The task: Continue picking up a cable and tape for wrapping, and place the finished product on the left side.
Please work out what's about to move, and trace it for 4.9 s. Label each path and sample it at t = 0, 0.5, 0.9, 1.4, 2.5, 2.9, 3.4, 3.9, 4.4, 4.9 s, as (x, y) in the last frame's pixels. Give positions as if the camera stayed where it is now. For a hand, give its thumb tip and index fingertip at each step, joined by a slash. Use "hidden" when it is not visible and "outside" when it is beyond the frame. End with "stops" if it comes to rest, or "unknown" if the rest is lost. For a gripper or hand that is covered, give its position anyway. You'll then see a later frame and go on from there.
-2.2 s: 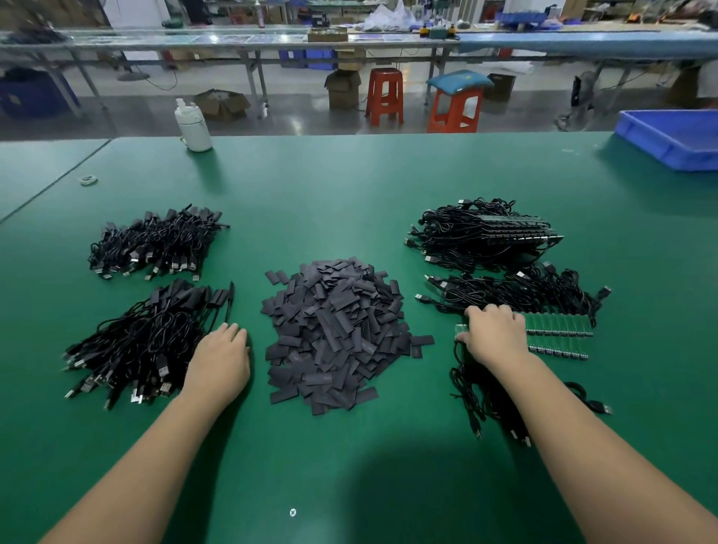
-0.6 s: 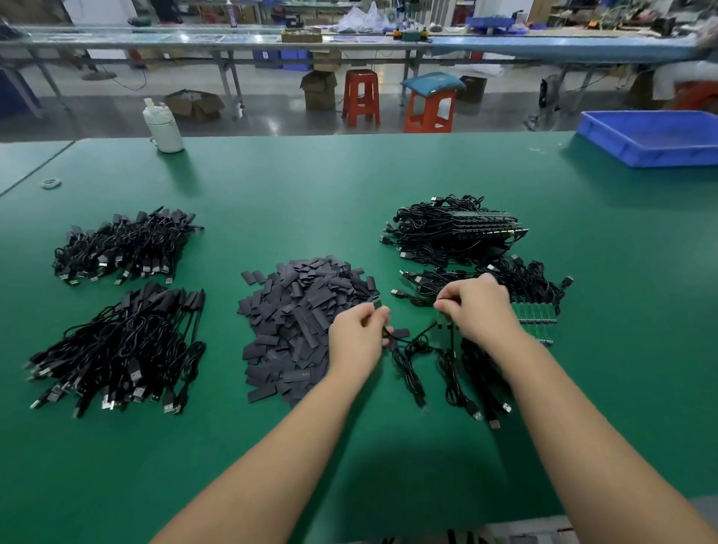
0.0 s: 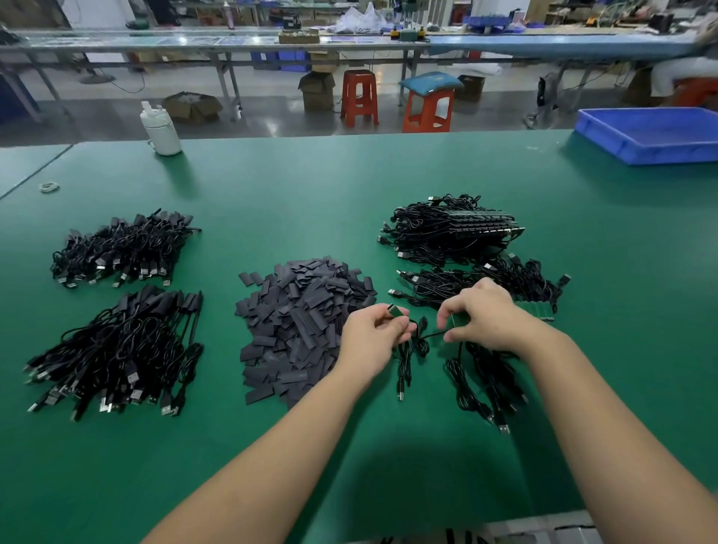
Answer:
black USB cable with small green circuit board: (408, 348) (425, 351) (422, 313) (390, 333) (378, 404) (380, 403) (381, 402) (398, 381) (353, 353) (342, 365)
green circuit board strip with attached black cables: (473, 345) (486, 360) (482, 353) (446, 314) stops
flat black heat-shrink sleeve: hidden hidden hidden hidden (302, 356) (312, 369) (314, 371) (305, 355) (314, 354) (311, 362)
left hand: (403, 320)/(408, 317) (421, 329)/(428, 330) (404, 300)/(415, 296) (372, 294)/(371, 293) (299, 361)/(306, 355) (310, 374)/(318, 356) (310, 373)/(319, 362) (302, 360)/(311, 350) (305, 357)/(313, 347) (304, 367)/(312, 356)
right hand: (435, 338)/(436, 326) (465, 328)/(462, 336) (457, 325)/(452, 331) (401, 290)/(388, 302) (343, 374)/(332, 374) (343, 374)/(334, 376) (342, 373)/(333, 373) (362, 333)/(354, 346) (360, 350)/(352, 353) (346, 364)/(340, 362)

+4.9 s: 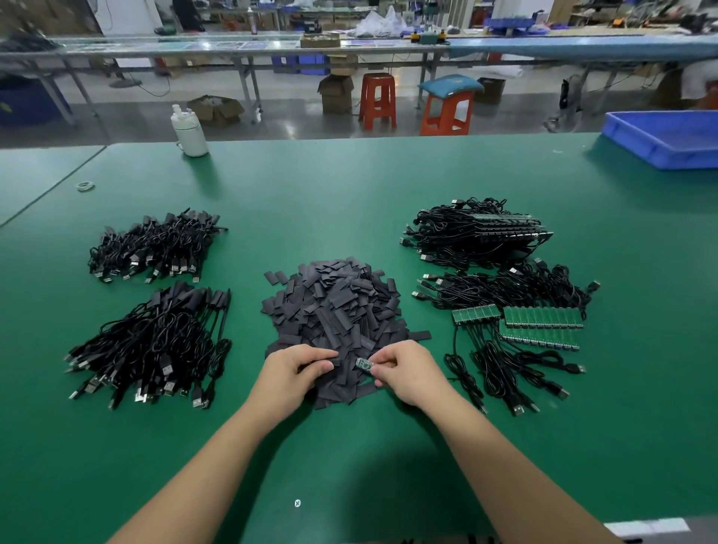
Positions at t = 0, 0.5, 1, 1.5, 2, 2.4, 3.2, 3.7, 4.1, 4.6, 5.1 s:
black USB cable with small green circuit board: (368, 366) (406, 395) (406, 394) (405, 396) (406, 393) (417, 400) (421, 406) (423, 405) (423, 410) (423, 412) (415, 417)
flat black heat-shrink sleeve: (338, 361) (345, 362) (346, 366) (350, 367) (352, 364) (351, 365) (359, 369) (362, 368) stops
left hand: (331, 366)/(339, 355) (340, 368)/(348, 354) (342, 371)/(349, 353) (349, 371)/(358, 354) (351, 368)/(360, 355) (352, 370)/(356, 353) (359, 370)/(366, 357) (361, 372)/(366, 357) (365, 374)/(370, 361) (362, 374)/(364, 366) (349, 378)/(363, 360)
right hand: (372, 365)/(365, 363) (368, 370)/(360, 362) (366, 374)/(360, 368) (362, 373)/(358, 366) (361, 367)/(356, 359) (367, 364)/(362, 375) (367, 370)/(363, 378) (368, 369)/(364, 374) (370, 372)/(364, 379) (371, 371)/(367, 386) (372, 370)/(372, 390)

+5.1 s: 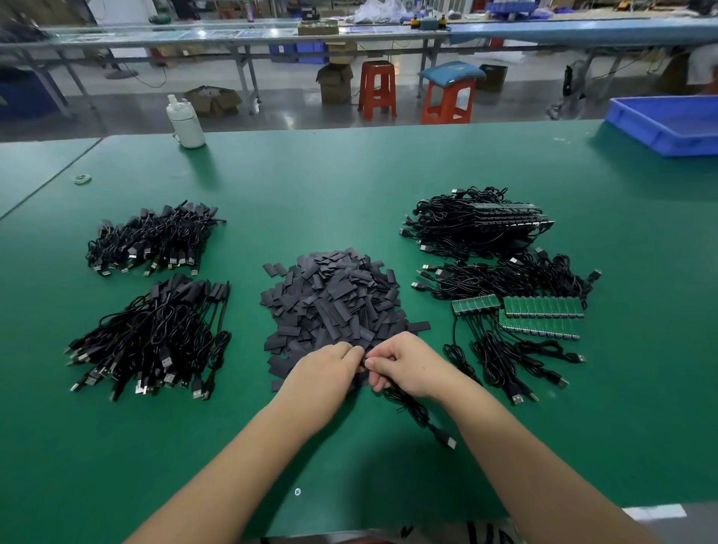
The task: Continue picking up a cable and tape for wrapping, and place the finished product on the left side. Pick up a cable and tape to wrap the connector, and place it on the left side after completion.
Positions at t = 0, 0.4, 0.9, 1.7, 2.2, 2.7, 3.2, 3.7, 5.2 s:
black USB cable with small green circuit board: (413, 406) (404, 408) (365, 344) (212, 344) stops
black USB cable with small green circuit board: hidden hidden hidden hidden hidden (408, 345) (413, 351) (414, 368) (417, 399)
green circuit board strip with attached black cables: (477, 308) (477, 308) (477, 308) (471, 307) (464, 308) (423, 298) (425, 302) (482, 279) (435, 278)
flat black heat-shrink sleeve: (362, 362) (360, 361) (377, 290) (221, 273) (223, 290) stops
left hand: (348, 369)/(362, 351) (345, 371)/(367, 335) (372, 352)/(378, 344) (213, 311)/(205, 315) (209, 308)/(207, 307) (403, 305)/(406, 304) (403, 307)/(407, 325) (394, 317)/(391, 329) (292, 336)/(300, 327)
right hand: (370, 360)/(371, 380) (363, 358)/(363, 374) (371, 301)/(366, 303) (463, 307)/(489, 290) (456, 300)/(485, 286) (412, 301)/(420, 292) (409, 293)/(413, 293) (471, 262)/(485, 258) (371, 356)/(363, 358)

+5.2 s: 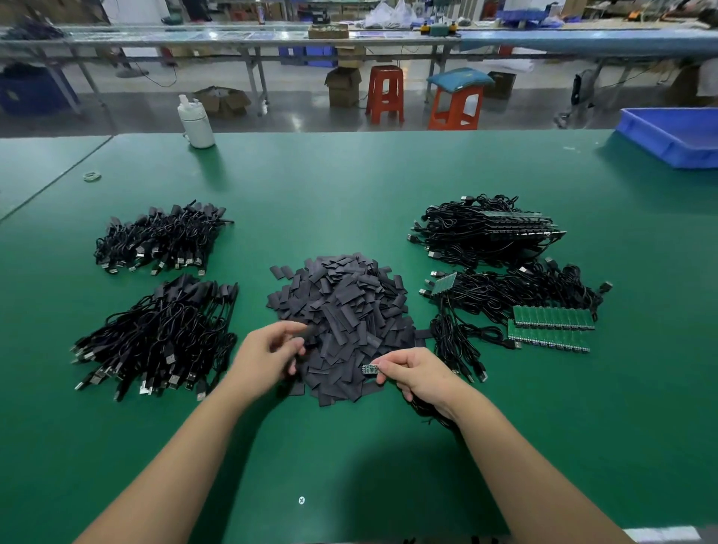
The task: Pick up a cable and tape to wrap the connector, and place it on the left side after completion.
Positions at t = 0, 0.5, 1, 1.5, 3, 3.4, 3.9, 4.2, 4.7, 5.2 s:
black USB cable with small green circuit board: (424, 408) (427, 409) (427, 410) (427, 410) (428, 419) (428, 423) (427, 424) (428, 425) (379, 396) (373, 393)
flat black heat-shrink sleeve: (306, 333) (347, 372) (352, 376) (353, 376) (367, 389) (367, 391) (366, 392) (368, 393) (371, 394) (367, 389)
left hand: (298, 341)/(306, 332) (343, 380)/(351, 368) (345, 382)/(351, 371) (347, 386)/(349, 369) (364, 400)/(368, 384) (365, 398)/(369, 384) (366, 403)/(370, 387) (367, 405)/(370, 387) (369, 411)/(374, 387) (365, 408)/(365, 378)
right hand: (378, 364)/(370, 366) (378, 363)/(371, 369) (375, 365)/(368, 373) (374, 368)/(371, 382) (371, 385)/(362, 393) (373, 387)/(364, 392) (374, 391)/(363, 395) (374, 388)/(365, 384) (374, 389)/(362, 390) (372, 382)/(362, 389)

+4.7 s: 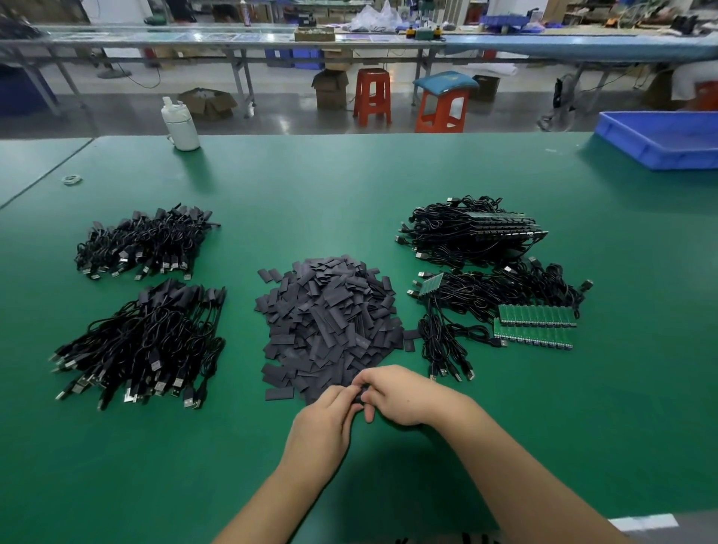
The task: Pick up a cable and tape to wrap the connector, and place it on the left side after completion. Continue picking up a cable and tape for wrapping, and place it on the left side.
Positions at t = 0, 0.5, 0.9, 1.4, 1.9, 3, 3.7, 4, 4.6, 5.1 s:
black USB cable with small green circuit board: (368, 397) (362, 393) (358, 385) (355, 385) (368, 361) (219, 302) (224, 350) stops
green circuit board strip with attached black cables: (432, 287) (432, 287) (432, 287) (432, 287) (432, 287) (435, 277) (428, 299) (425, 300) (456, 289) (459, 303)
flat black heat-shrink sleeve: (360, 395) (356, 390) (348, 380) (344, 381) (375, 315) hidden (233, 296) stops
left hand: (359, 412)/(363, 388) (355, 409)/(355, 379) (339, 395)/(336, 383) (334, 396)/(333, 378) (369, 370)/(375, 359) (233, 309)/(229, 310) (413, 295)/(407, 308) (407, 291)/(401, 310) (401, 281)/(396, 298) (406, 293)/(408, 301)
right hand: (364, 390)/(352, 391) (361, 383)/(352, 390) (365, 375)/(352, 379) (362, 379)/(346, 386) (370, 327)/(357, 326) (436, 285)/(447, 284) (417, 305)/(416, 295) (410, 304)/(416, 302) (441, 285)/(444, 283) (464, 282)/(471, 261)

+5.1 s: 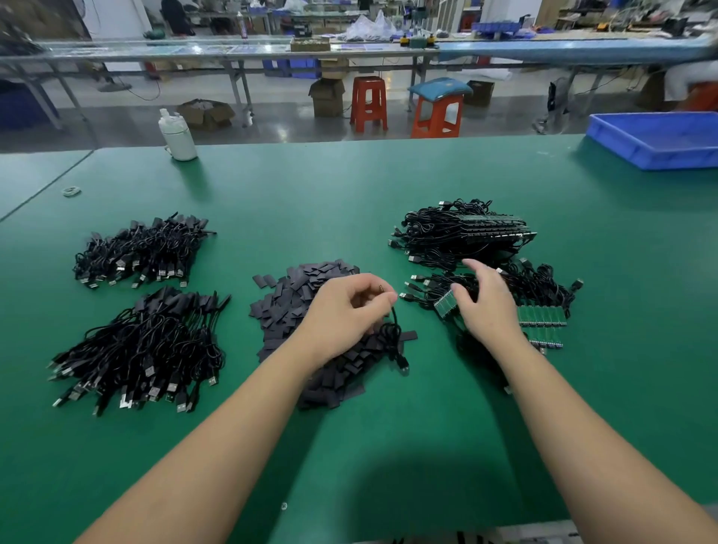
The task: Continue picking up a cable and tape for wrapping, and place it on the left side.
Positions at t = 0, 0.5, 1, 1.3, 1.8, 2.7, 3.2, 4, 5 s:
black USB cable with small green circuit board: (393, 337) (423, 384) (374, 353) (370, 360) (365, 368) (384, 383) (385, 383) (382, 387) (388, 395)
flat black heat-shrink sleeve: hidden hidden (304, 350) (303, 350) (305, 352) (344, 366) (345, 365) (345, 372) (363, 382)
left hand: (392, 295)/(394, 302) (344, 332)/(347, 331) (316, 349)/(301, 338) (313, 346)/(305, 350) (314, 349)/(305, 354) (341, 368)/(348, 356) (345, 369)/(352, 357) (348, 372)/(351, 356) (365, 384)/(370, 378)
right hand: (453, 283)/(459, 263) (372, 336)/(365, 354) (374, 355)/(368, 374) (375, 361)/(365, 375) (373, 370)/(363, 374) (374, 370)/(368, 386) (373, 371)/(369, 387) (371, 375)/(370, 393) (371, 381)/(368, 396)

